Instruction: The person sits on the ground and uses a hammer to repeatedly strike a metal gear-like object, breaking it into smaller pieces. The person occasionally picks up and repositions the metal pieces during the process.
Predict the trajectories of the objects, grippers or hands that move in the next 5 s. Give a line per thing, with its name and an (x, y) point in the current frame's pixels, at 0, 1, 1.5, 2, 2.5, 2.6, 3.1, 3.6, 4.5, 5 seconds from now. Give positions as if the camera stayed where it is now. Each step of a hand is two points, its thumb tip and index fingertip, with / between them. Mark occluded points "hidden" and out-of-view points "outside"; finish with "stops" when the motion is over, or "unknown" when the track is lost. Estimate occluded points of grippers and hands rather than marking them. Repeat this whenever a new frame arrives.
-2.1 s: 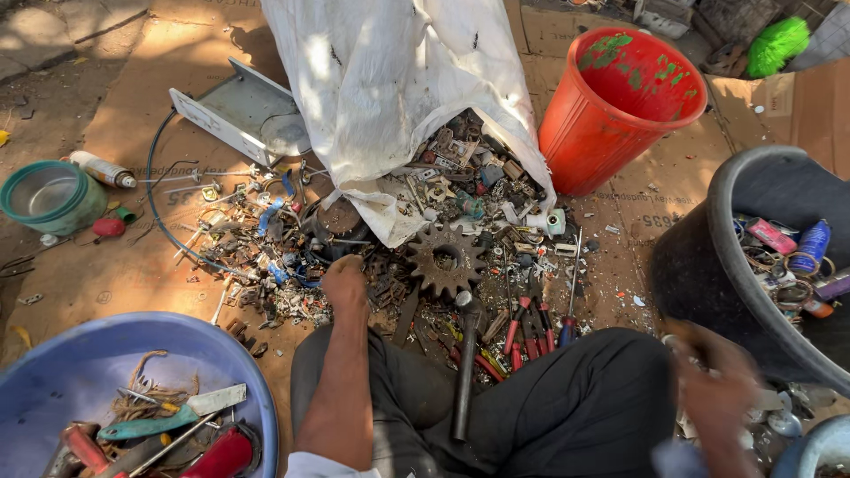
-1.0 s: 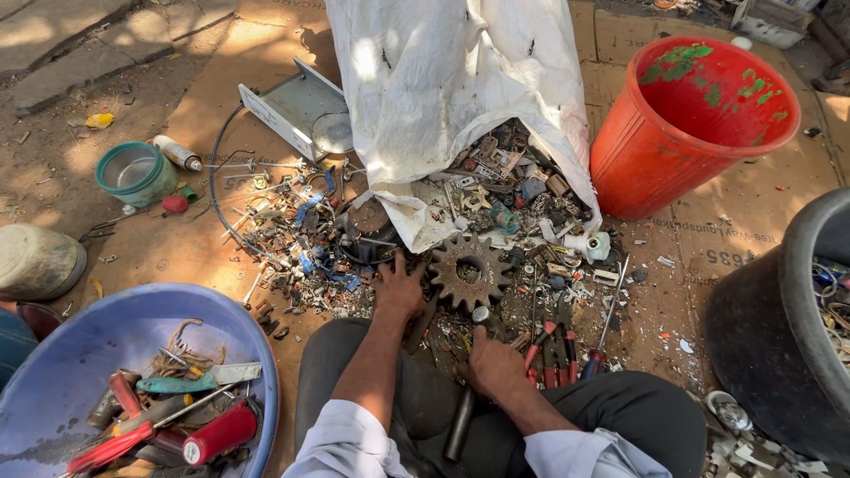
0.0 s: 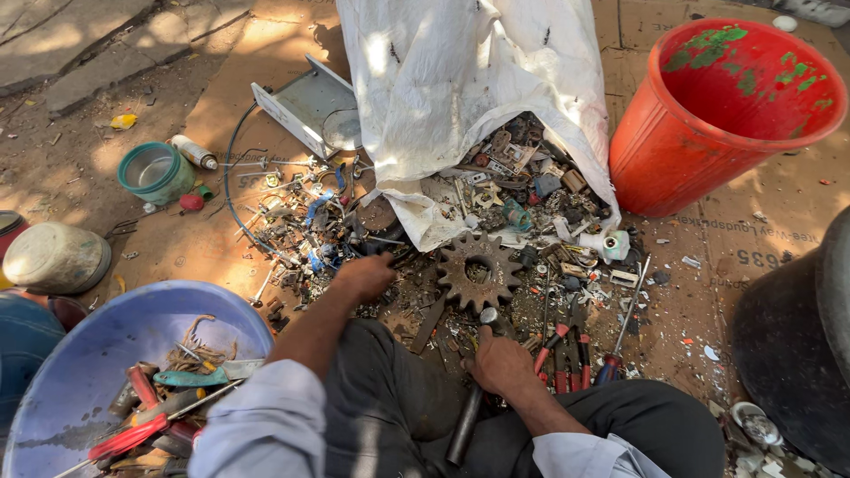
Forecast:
steel-handled hammer: (479, 377) (482, 374) (483, 370) (480, 371) (482, 373) (484, 373) (482, 379) (486, 380) (500, 362) (500, 362)
left hand: (375, 289)/(386, 282) (395, 296)/(394, 297) (367, 299)/(383, 281) (273, 257)/(284, 248) (421, 298)/(436, 272) (422, 299)/(436, 270) (351, 281)/(347, 284) (300, 288)/(316, 280) (422, 231)/(413, 226) (426, 227)/(412, 217)
right hand: (466, 362)/(489, 338) (466, 359)/(488, 334) (467, 360)/(487, 333) (463, 360)/(482, 329) (466, 362)/(486, 329) (468, 361)/(488, 327) (467, 361)/(488, 333) (470, 365)/(491, 328) (496, 243)/(511, 242) (481, 206)/(490, 206)

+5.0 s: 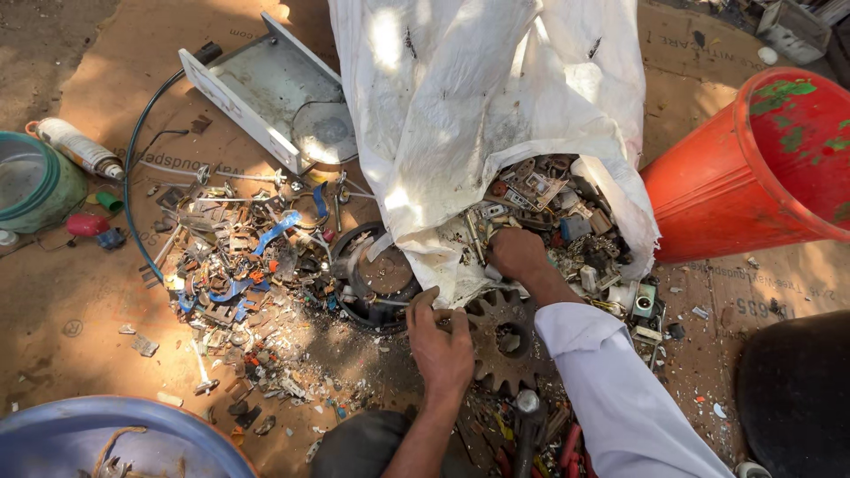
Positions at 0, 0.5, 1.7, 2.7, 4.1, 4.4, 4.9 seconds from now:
steel-handled hammer: (526, 436) (526, 436) (526, 436) (526, 436) (573, 426) (553, 400) (537, 390)
thin metal rod part: hidden (532, 336) (435, 375) (408, 328) (485, 357) (483, 358) (473, 347)
left hand: (457, 312)/(433, 291) (507, 328)/(516, 330) (425, 340)/(433, 338) (393, 319)/(394, 308) (468, 367)/(471, 355) (470, 369)/(471, 347) (473, 375)/(473, 359)
right hand: (492, 255)/(501, 253) (564, 343)/(549, 329) (536, 385)/(541, 352) (515, 395)/(518, 371) (557, 452)/(576, 420) (545, 410)/(554, 365) (538, 417)/(547, 387)

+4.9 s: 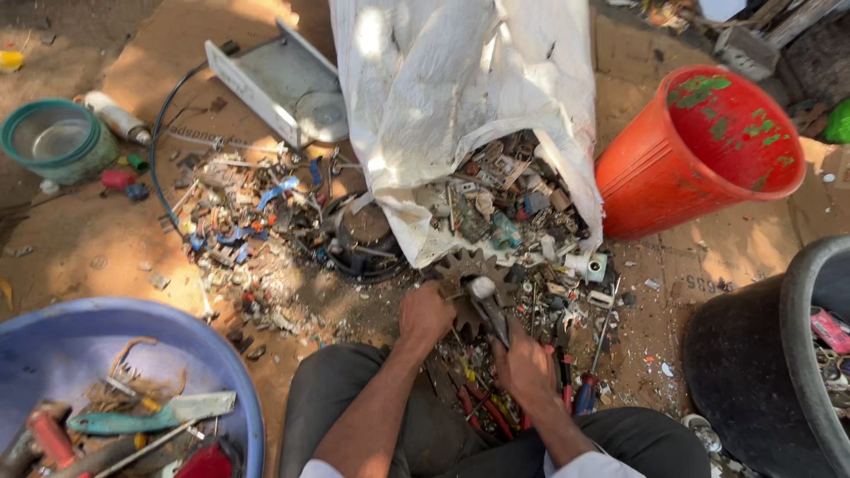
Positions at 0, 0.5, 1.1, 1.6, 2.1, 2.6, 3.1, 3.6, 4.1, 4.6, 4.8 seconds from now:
steel-handled hammer: (495, 323) (523, 340) (498, 352) stops
thin metal rod part: (442, 286) (433, 276) (401, 265) (418, 263) (418, 266) (420, 263) (470, 306) (444, 291) (427, 290) (390, 249) hidden
small shiny metal clip: hidden hidden hidden hidden hidden hidden (491, 315) (521, 317) (555, 333) (566, 340) (564, 339)
left hand: (441, 309)/(442, 298) (436, 283)/(431, 279) (388, 254)/(390, 245) (404, 245)/(406, 239) (405, 246)/(407, 239) (408, 245)/(408, 238) (479, 310)/(483, 304) (447, 286)/(448, 280) (420, 280)/(421, 275) (380, 253)/(378, 248) (332, 214)/(320, 206)
right hand: (494, 340)/(504, 320) (514, 330)/(515, 337) (479, 302)/(480, 293) (478, 291)/(487, 294) (485, 292)/(492, 292) (487, 285)/(492, 280) (495, 317)/(504, 300) (555, 315)/(523, 308) (571, 331)/(550, 316) (601, 329)/(574, 323) (601, 327)/(573, 318)

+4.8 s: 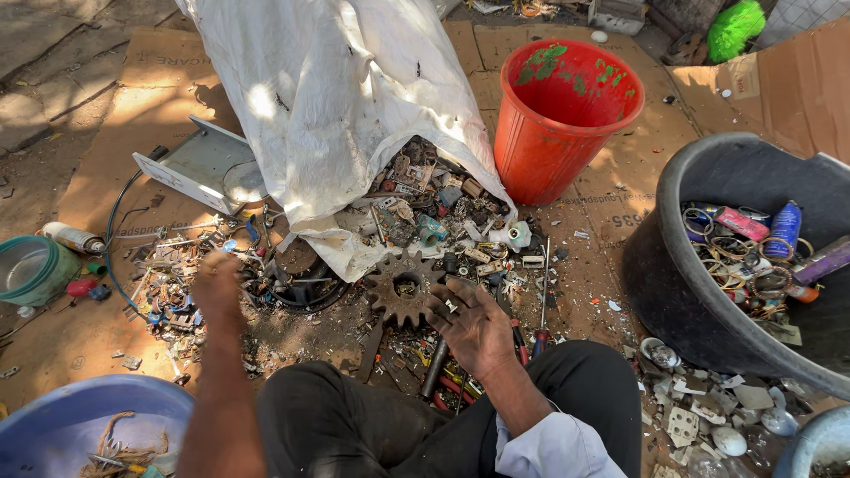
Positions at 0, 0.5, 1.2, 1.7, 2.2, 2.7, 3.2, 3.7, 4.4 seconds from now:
steel-handled hammer: (442, 345) (442, 345) (442, 345) (442, 345) (442, 345) (442, 345) (442, 345) (444, 340) (456, 313)
rectangular metal switch block: hidden hidden hidden hidden (398, 283) (394, 320) (391, 304) (371, 298) (364, 300)
left hand: (240, 264)/(231, 261) (355, 309)/(355, 309) (345, 297)/(331, 279) (346, 285)/(331, 275) (376, 288)/(368, 268) (375, 314)/(379, 315) (366, 308)/(366, 307) (352, 312)/(345, 310) (349, 310)/(350, 319)
right hand: (480, 285)/(451, 284) (566, 314)/(564, 306) (591, 318)/(583, 291) (416, 202)/(416, 198) (429, 277)/(426, 281) (430, 311)/(425, 314) (419, 313)/(426, 293) (423, 358)/(444, 333) (436, 341)/(451, 317)

